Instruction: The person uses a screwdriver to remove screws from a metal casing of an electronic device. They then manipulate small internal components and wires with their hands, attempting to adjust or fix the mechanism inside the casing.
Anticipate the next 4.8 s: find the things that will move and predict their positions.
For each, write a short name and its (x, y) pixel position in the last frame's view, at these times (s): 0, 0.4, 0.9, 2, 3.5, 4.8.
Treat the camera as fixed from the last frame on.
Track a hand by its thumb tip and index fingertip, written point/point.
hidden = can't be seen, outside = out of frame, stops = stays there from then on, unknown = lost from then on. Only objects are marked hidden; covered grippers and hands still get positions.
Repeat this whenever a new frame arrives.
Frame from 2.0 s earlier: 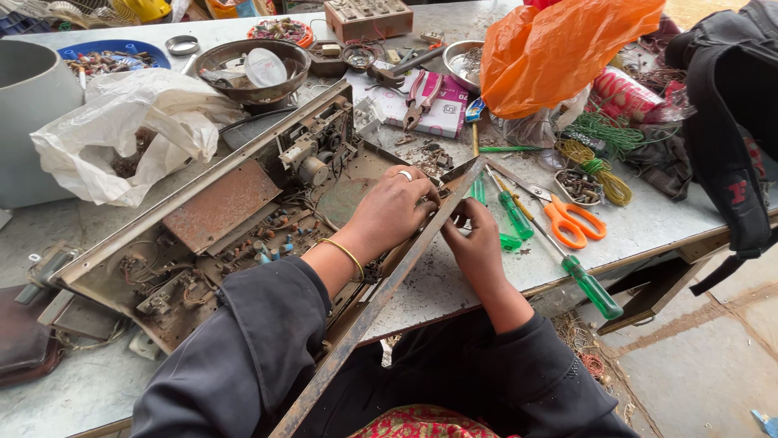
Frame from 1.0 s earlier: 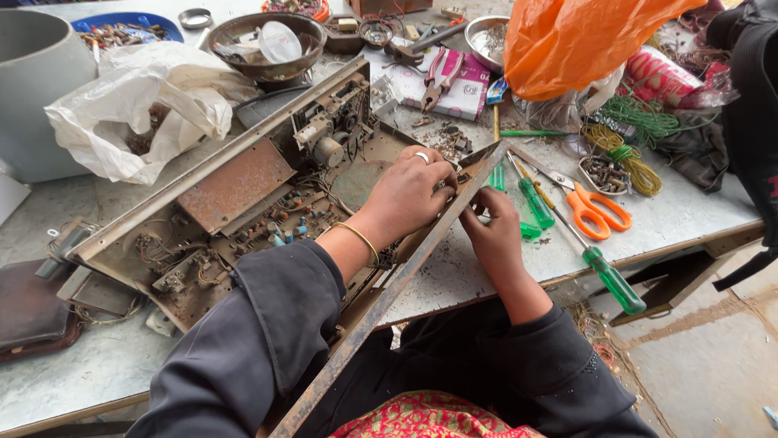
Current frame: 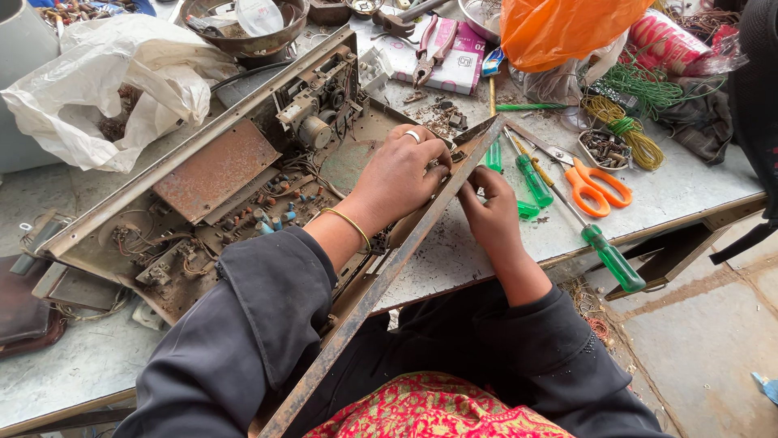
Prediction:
left hand: (442, 172)/(442, 165) (443, 172)/(442, 164) (442, 172)/(441, 164) (431, 156)/(430, 153) (430, 172)/(433, 148) (435, 175)/(432, 151)

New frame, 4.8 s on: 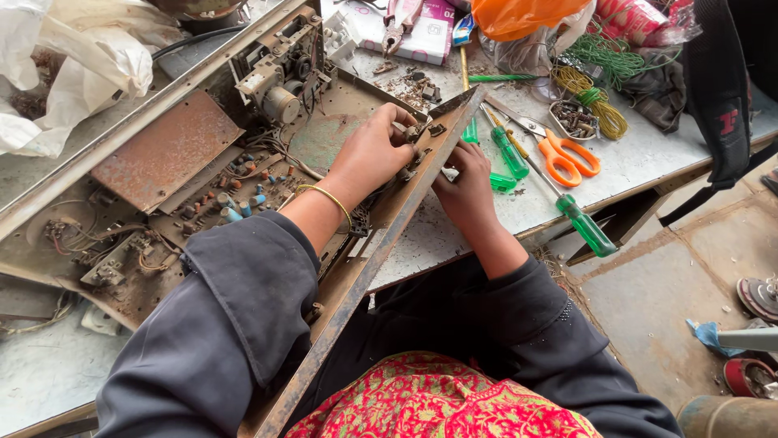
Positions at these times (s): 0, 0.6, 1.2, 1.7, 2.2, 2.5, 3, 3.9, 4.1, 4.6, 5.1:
short green-handled screwdriver: (500, 183) (500, 183) (482, 185) (465, 197) (468, 200) (470, 198) (470, 198) (472, 191) stops
right hand: (428, 169)/(430, 155) (428, 170)/(432, 152) (479, 189)/(484, 181) (479, 203)/(470, 195) (471, 207)/(471, 193) (471, 208)/(471, 192) (471, 206)/(472, 191) (471, 202)/(469, 185) (469, 201)/(472, 185) (473, 198)/(474, 186) (465, 195)/(472, 182)

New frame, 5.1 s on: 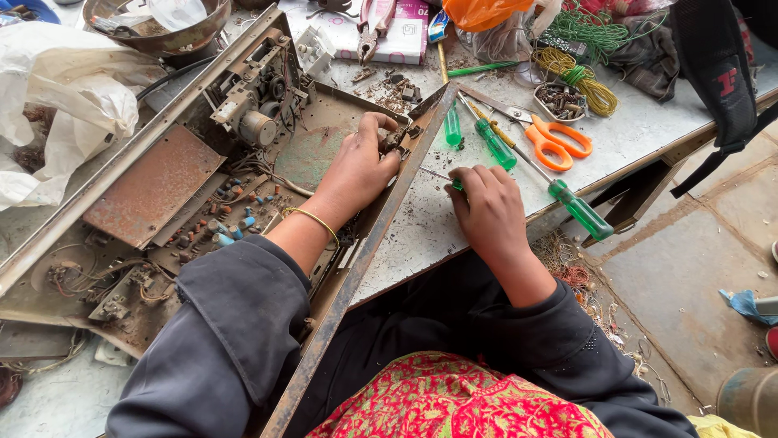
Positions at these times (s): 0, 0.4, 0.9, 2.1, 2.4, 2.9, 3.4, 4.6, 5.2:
right hand: (447, 189)/(453, 175) (465, 185)/(455, 165) (459, 185)/(464, 167) (458, 189)/(460, 173) (460, 189)/(463, 178) (458, 191)/(459, 182) (459, 190)/(459, 179) (462, 194)/(462, 176) (464, 198)/(463, 180)

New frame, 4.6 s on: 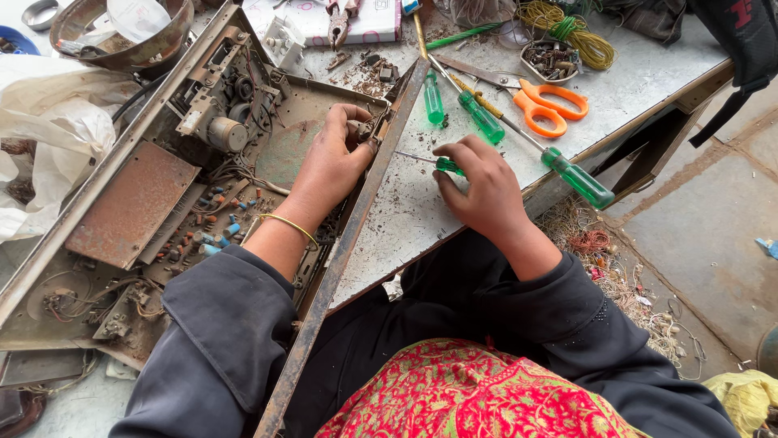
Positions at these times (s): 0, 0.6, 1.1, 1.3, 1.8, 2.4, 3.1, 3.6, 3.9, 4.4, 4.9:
short green-handled screwdriver: (440, 163) (441, 167) (439, 168) (439, 168) (439, 168) (437, 167) (436, 164) (440, 164) (440, 165) (427, 132) (466, 145)
right hand: (441, 174)/(438, 157) (442, 179)/(438, 161) (440, 181)/(435, 161) (440, 182)/(435, 161) (438, 183)/(435, 162) (435, 178)/(432, 160) (439, 173)/(430, 158) (441, 175)/(444, 158) (444, 175)/(444, 157) (426, 157)/(425, 141) (391, 154)/(387, 139)

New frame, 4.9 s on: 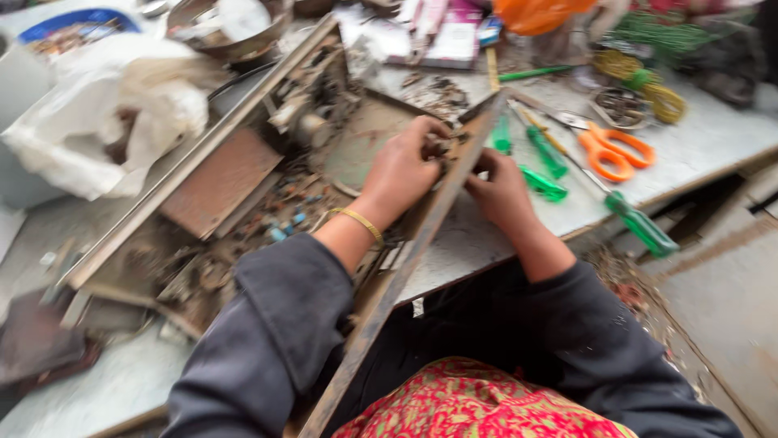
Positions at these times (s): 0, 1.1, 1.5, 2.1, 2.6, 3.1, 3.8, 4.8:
left hand: (435, 158)/(442, 132) (442, 152)/(442, 129) (441, 152)/(441, 127) (436, 153)/(442, 125) (439, 154)/(440, 128) (443, 153)/(441, 126) (446, 147)/(445, 115) (445, 152)/(443, 120)
right hand: (460, 174)/(459, 158) (456, 167)/(457, 154) (457, 168)/(459, 153) (459, 161)/(459, 149) (455, 164)/(456, 152) (454, 168)/(456, 151) (459, 167)/(462, 149) (457, 157)/(469, 156)

